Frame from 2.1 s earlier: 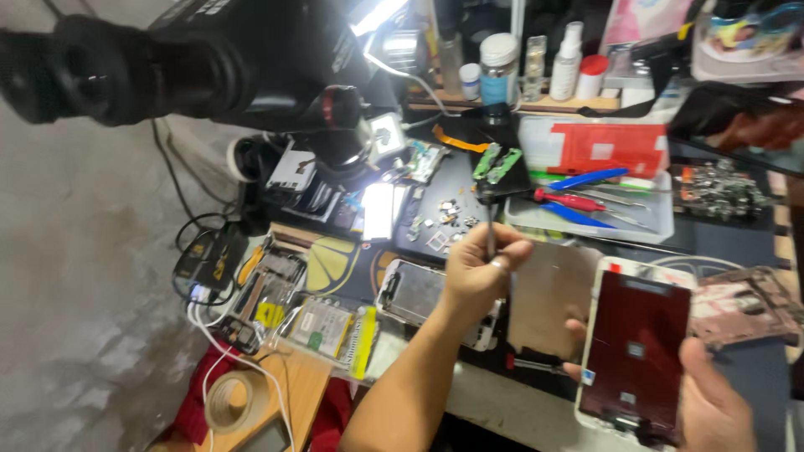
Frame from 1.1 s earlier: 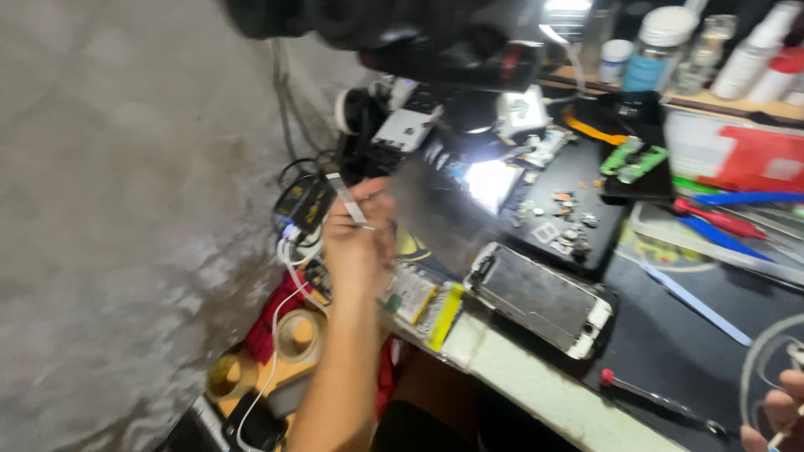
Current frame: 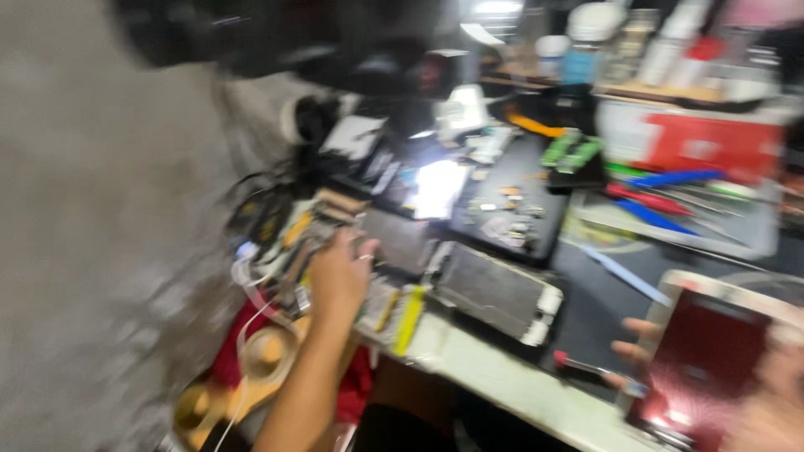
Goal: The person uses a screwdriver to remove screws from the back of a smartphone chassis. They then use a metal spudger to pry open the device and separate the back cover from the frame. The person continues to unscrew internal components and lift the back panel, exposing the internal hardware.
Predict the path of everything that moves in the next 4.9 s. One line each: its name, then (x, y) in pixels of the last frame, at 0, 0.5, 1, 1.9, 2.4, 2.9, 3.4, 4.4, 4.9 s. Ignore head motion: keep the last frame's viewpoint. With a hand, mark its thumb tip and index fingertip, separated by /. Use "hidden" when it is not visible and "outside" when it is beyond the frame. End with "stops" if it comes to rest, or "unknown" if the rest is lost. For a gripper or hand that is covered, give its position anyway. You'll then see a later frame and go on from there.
white phone screen with red backing: (697, 367) (642, 368) (649, 368) (668, 370) (683, 368) (703, 368) (701, 368) (691, 371) (652, 319)
metal spudger: hidden hidden hidden outside outside outside outside outside (521, 348)
left hand: (374, 239)/(360, 232) (600, 451)/(612, 431) (594, 423)/(611, 431) (604, 429)/(621, 431) (613, 427)/(634, 420) (646, 448)/(668, 439) (650, 451)/(664, 447) (643, 445)/(670, 437) (589, 371)/(572, 367)
right hand: (732, 317)/(632, 300) (684, 350)/(629, 320) (656, 360)/(639, 329) (699, 346)/(670, 332) (714, 346)/(690, 327) (740, 354)/(720, 343) (736, 353)/(718, 343) (726, 353)/(705, 343) (676, 356)/(751, 305)

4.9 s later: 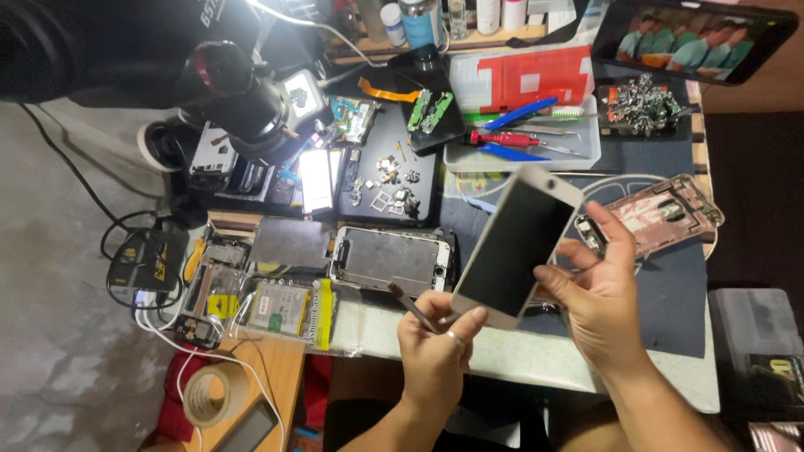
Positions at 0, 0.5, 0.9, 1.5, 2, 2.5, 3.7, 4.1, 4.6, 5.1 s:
white phone screen with red backing: (516, 247) (529, 286) (547, 298) (554, 335) (537, 349) (342, 323) (223, 289) (358, 273) (353, 281) (364, 229)
metal spudger: (418, 313) (442, 347) (459, 359) (458, 379) (461, 377) (231, 358) (177, 373) (284, 339) (281, 344) (299, 307)
red plastic film: (534, 80) (534, 80) (534, 80) (534, 80) (534, 80) (534, 80) (534, 80) (534, 80) (527, 92) (537, 154)
left hand: (479, 312)/(466, 314) (493, 348)/(486, 348) (517, 364)/(502, 367) (517, 398)/(507, 395) (509, 398)/(499, 397) (269, 364)/(263, 346) (210, 362)/(200, 359) (323, 342)/(314, 335) (320, 344)/(314, 342) (331, 296)/(325, 302)
right hand: (541, 273)/(586, 209) (553, 269)/(563, 235) (538, 266)/(582, 230) (576, 253)/(643, 218) (527, 290)/(587, 226) (594, 273)/(593, 297) (427, 352)/(418, 323) (497, 155)/(494, 147) (554, 88)/(554, 78) (571, 147)/(560, 152)

